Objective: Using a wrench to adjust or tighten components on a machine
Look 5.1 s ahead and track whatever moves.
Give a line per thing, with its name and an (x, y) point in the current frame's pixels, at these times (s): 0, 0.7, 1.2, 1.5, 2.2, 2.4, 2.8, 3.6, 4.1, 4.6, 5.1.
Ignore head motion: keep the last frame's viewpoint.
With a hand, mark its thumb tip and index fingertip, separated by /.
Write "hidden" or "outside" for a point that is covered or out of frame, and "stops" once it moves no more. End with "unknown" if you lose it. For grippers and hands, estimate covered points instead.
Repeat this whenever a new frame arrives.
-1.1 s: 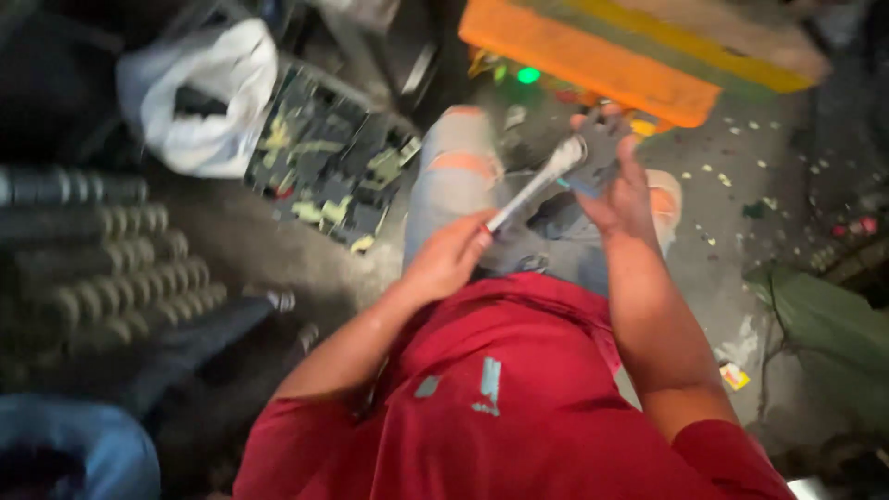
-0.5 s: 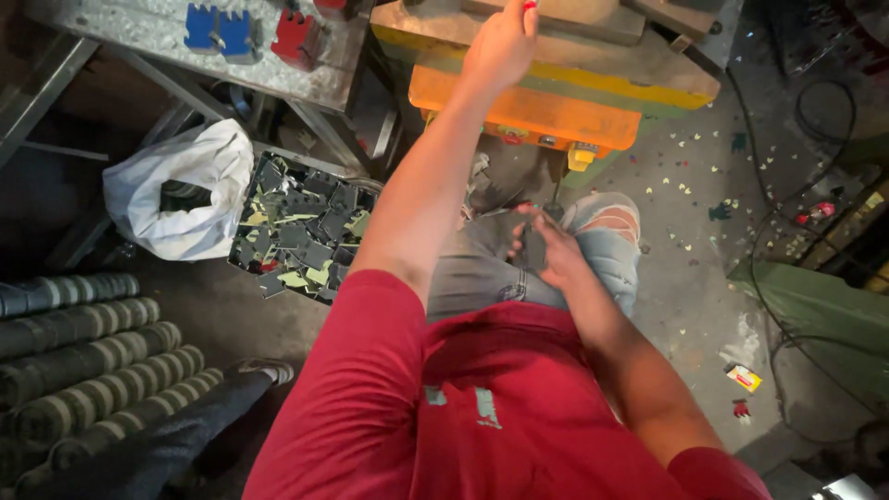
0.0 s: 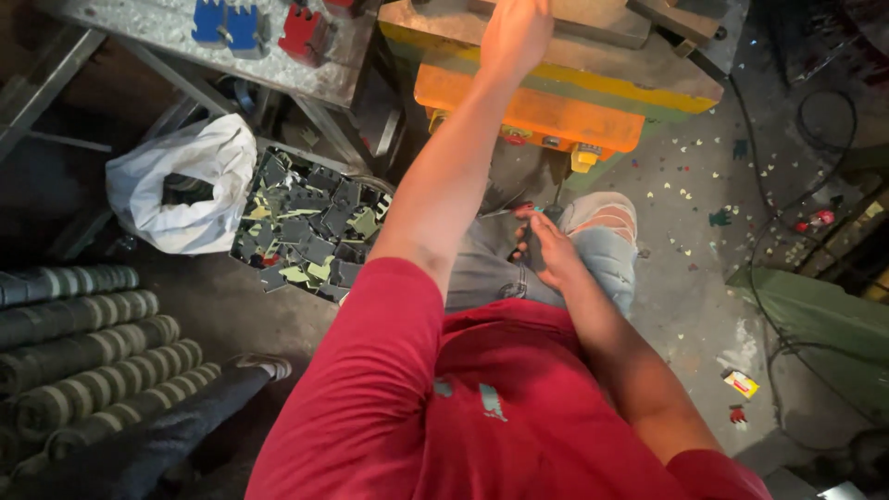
silver ratchet wrench: hidden (508, 116) (545, 35) (523, 13) hidden hidden hidden (295, 229) (480, 136) (477, 84) (475, 35)
dark gray notched metal plates: (535, 246) (575, 220) (547, 237) (547, 236) (547, 231) (548, 234) (546, 237) (515, 210) (547, 214) (532, 254) (531, 253)
left hand: outside (498, 168)/(497, 146) (524, 71)/(521, 38) (522, 17)/(515, 8) outside (510, 2)/outside (501, 16)/(495, 11) (312, 280)/(307, 269) (454, 197)/(454, 172) (523, 21)/(518, 20) (477, 55)/(483, 51)
right hand: (535, 219)/(521, 214) (601, 213)/(587, 178) (562, 226)/(550, 200) (563, 224)/(551, 200) (562, 223)/(552, 199) (564, 221)/(553, 198) (562, 225)/(552, 202) (531, 192)/(518, 171) (564, 187)/(546, 173) (536, 231)/(525, 217) (535, 228)/(523, 215)

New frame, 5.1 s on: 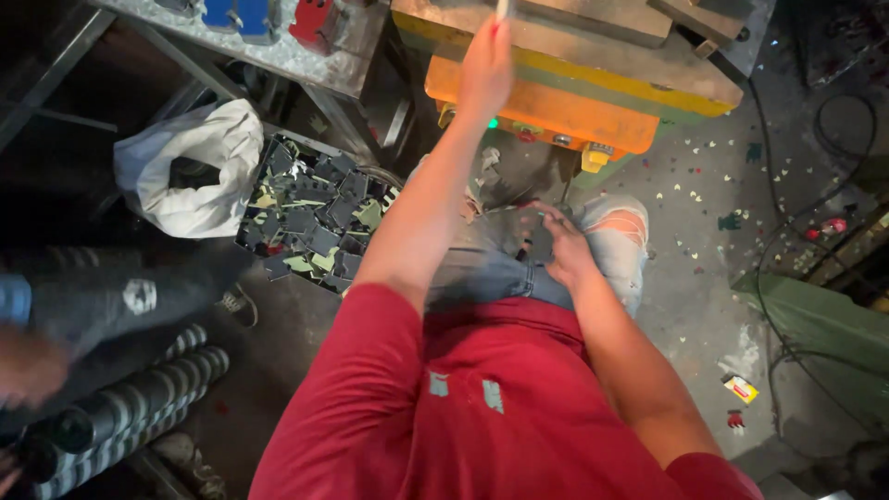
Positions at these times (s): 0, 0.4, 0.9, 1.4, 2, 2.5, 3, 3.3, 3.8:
silver ratchet wrench: (501, 8) (509, 89) (548, 45) outside hidden hidden (396, 114) (280, 260) (491, 237)
dark gray notched metal plates: (540, 242) (536, 238) (535, 235) (540, 234) (549, 233) (544, 231) (546, 224) (526, 208) (528, 186)
left hand: (503, 29)/(508, 27) (503, 153)/(493, 129) (513, 110)/(518, 82) outside outside outside (383, 159)/(382, 141) (286, 305)/(285, 295) (449, 284)/(455, 258)
right hand: (546, 215)/(535, 202) (538, 211)/(527, 202) (537, 220)/(529, 198) (543, 222)/(533, 198) (548, 221)/(542, 198) (548, 218)/(538, 196) (563, 210)/(550, 189) (545, 188)/(526, 172) (586, 153)/(529, 133)

